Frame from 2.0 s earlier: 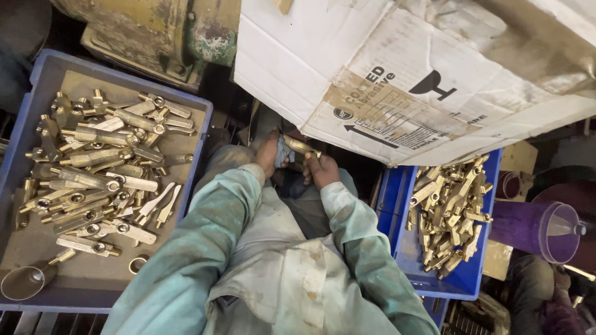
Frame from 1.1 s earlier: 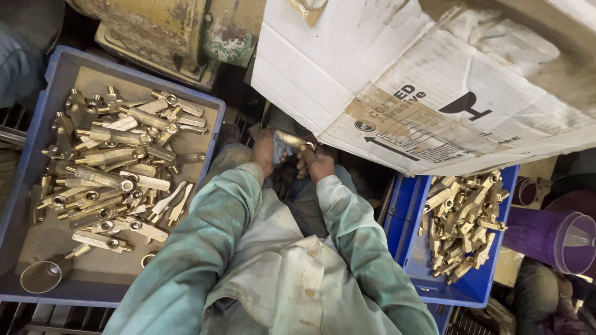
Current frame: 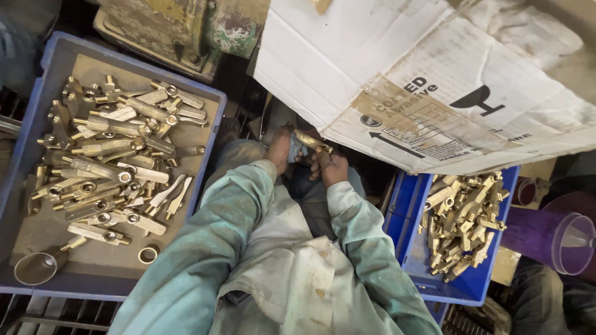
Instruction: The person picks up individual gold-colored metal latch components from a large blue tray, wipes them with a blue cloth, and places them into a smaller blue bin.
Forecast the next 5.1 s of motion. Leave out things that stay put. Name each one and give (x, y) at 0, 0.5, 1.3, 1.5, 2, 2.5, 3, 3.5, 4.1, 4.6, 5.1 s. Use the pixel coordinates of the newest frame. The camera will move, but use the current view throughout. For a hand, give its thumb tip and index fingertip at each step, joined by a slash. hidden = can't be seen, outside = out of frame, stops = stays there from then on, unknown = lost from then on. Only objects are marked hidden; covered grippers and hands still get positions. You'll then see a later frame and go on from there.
blue cloth: (296, 149) (301, 153) (335, 193) (326, 191) (320, 183) (304, 158) (297, 148) (285, 144) (287, 143) (297, 148) (302, 149)
gold metal latch: (312, 141) (315, 144) (344, 178) (343, 180) (340, 186) (322, 148) (312, 140) (298, 135) (302, 135) (313, 142) (316, 139)
left hand: (290, 126)/(300, 135) (291, 123)/(306, 139) (333, 182)/(340, 165) (327, 170)/(335, 163) (328, 181)/(336, 169) (302, 128)/(314, 145) (293, 124)/(300, 133) (276, 119)/(285, 128) (279, 120)/(286, 127) (291, 123)/(301, 133) (293, 119)/(308, 134)
right hand: (318, 148)/(315, 157) (323, 151)/(319, 161) (379, 217)/(381, 193) (370, 216)/(371, 194) (376, 199)/(353, 221) (336, 166)/(332, 171) (321, 146)/(317, 156) (306, 140)/(305, 151) (307, 139)/(307, 148) (320, 147)/(316, 157) (325, 148)/(322, 156)

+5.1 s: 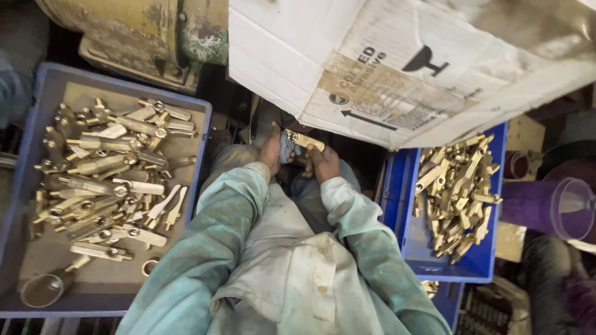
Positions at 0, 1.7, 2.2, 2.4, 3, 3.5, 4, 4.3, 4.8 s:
blue cloth: (289, 150) (101, 207) (250, 174) (314, 182) (297, 170) (287, 150) (276, 147) stops
gold metal latch: (304, 140) hidden (145, 196) stops
gold metal latch: hidden hidden (434, 209) (412, 196) (322, 166) (305, 143) (292, 140) stops
left hand: (276, 121)/(293, 134) (84, 181)/(82, 171) (242, 167)/(247, 157) (315, 171)/(313, 162) (294, 143)/(303, 149) (277, 125)/(290, 137) (267, 124)/(277, 134) (260, 125)/(270, 134) (262, 125)/(272, 133)
right hand: (309, 145)/(308, 154) (412, 199)/(422, 195) (439, 231)/(438, 229) (420, 223)/(416, 215) (332, 186)/(329, 184) (313, 149)/(313, 160) (300, 144)/(297, 153) stops

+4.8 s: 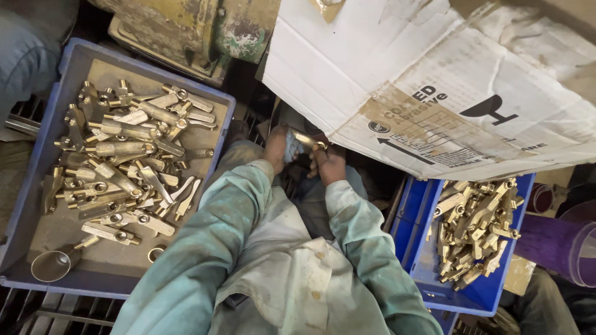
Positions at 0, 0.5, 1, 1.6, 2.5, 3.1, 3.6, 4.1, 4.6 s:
blue cloth: (292, 147) (305, 152) (319, 162) (345, 205) (304, 150) (294, 148) (294, 146) (303, 150) (309, 152)
gold metal latch: (308, 140) (320, 147) (339, 153) (365, 207) (323, 145) (310, 141) (310, 140) (319, 145) (327, 147)
left hand: (284, 123)/(293, 132) (298, 127)/(309, 137) (315, 131)/(326, 139) (350, 203)/(355, 182) (298, 126)/(307, 136) (286, 124)/(295, 134) (285, 125)/(294, 133) (297, 128)/(306, 139) (301, 124)/(315, 139)
right hand: (315, 147)/(313, 152) (328, 154)/(322, 166) (352, 169)/(348, 171) (398, 215)/(375, 218) (328, 151)/(324, 162) (315, 146)/(312, 157) (314, 143)/(313, 154) (324, 149)/(320, 161) (332, 153)/(329, 163)

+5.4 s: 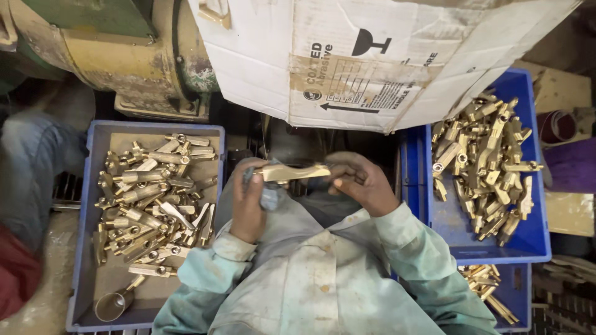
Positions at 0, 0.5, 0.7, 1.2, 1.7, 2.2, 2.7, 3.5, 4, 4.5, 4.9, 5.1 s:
blue cloth: (265, 191) (173, 201) (144, 216) (154, 207) (323, 184) (304, 176) (299, 157) (288, 156) (289, 155) (298, 155) stops
gold metal latch: (292, 172) (182, 175) (150, 193) stops
gold metal latch: hidden hidden hidden hidden (432, 173) (332, 172) (316, 149) (298, 145) (299, 144) (311, 146) stops
left hand: (257, 176)/(265, 165) (168, 187)/(160, 179) (129, 203)/(131, 197) (137, 198)/(146, 189) (319, 170)/(322, 161) (300, 148)/(310, 152) (287, 134)/(301, 144) (275, 138)/(285, 144) (276, 137)/(286, 143) (287, 136)/(296, 140) (285, 133)/(302, 142) (285, 131)/(305, 144)
right hand: (337, 183)/(330, 160) (454, 193)/(451, 190) (455, 200)/(456, 197) (441, 167)/(450, 174) (432, 181)/(438, 167) (343, 187)/(340, 188) (320, 154)/(321, 163) (304, 148)/(306, 159) (304, 146)/(306, 156) (316, 149)/(316, 160) stops

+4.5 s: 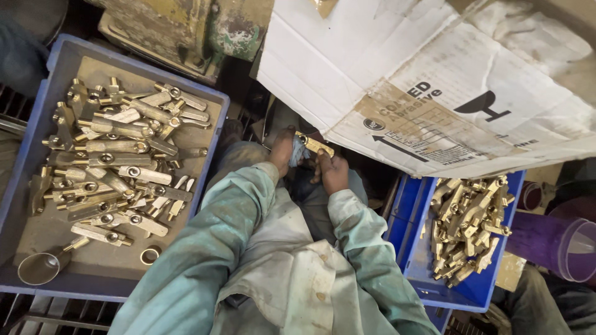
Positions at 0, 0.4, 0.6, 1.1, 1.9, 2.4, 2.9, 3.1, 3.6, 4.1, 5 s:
blue cloth: (298, 151) (303, 150) (302, 151) (333, 200) (300, 152) (295, 148) (287, 146) (286, 145) (289, 144) (301, 150) (325, 210)
gold metal latch: (315, 145) (321, 146) (321, 146) (360, 197) (321, 148) (311, 141) (300, 136) (299, 136) (303, 137) (317, 145) (359, 196)
left hand: (291, 127)/(299, 134) (291, 123)/(305, 137) (291, 122)/(308, 141) (333, 185)/(341, 169) (296, 125)/(307, 141) (288, 124)/(297, 132) (276, 123)/(285, 128) (275, 122)/(286, 130) (280, 121)/(289, 129) (293, 125)/(304, 136) (324, 189)/(330, 176)
right hand: (321, 151)/(317, 162) (327, 151)/(323, 162) (328, 152)/(324, 163) (376, 212)/(377, 196) (329, 156)/(325, 166) (316, 148)/(313, 157) (306, 143)/(305, 152) (304, 142)/(303, 152) (308, 143)/(307, 151) (320, 151)/(316, 162) (375, 213)/(369, 193)

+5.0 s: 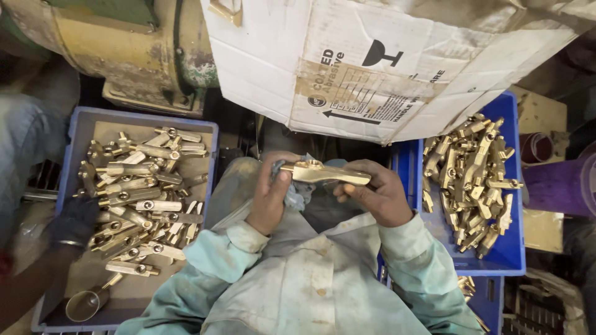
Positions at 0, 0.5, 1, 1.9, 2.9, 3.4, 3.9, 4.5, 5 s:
blue cloth: (294, 191) (283, 185) (291, 160) (299, 162) (254, 194) (275, 161) (278, 151) (269, 173) (171, 192)
gold metal latch: (327, 173) (312, 172) (304, 143) (313, 144) (277, 168) (290, 142) (287, 135) (288, 153) (173, 165)
left hand: (287, 171)/(295, 160) (276, 160)/(286, 157) (288, 141)/(297, 142) (295, 141)/(302, 140) (240, 176)/(242, 166) (275, 141)/(272, 135) (276, 130)/(272, 128) (272, 165)/(260, 146) (160, 187)/(161, 170)
right hand: (347, 186)/(340, 170) (327, 192)/(324, 181) (313, 146)/(311, 156) (322, 151)/(321, 154) (329, 189)/(320, 180) (310, 146)/(309, 157) (304, 138)/(302, 147) (317, 164)/(312, 147) (440, 184)/(437, 181)

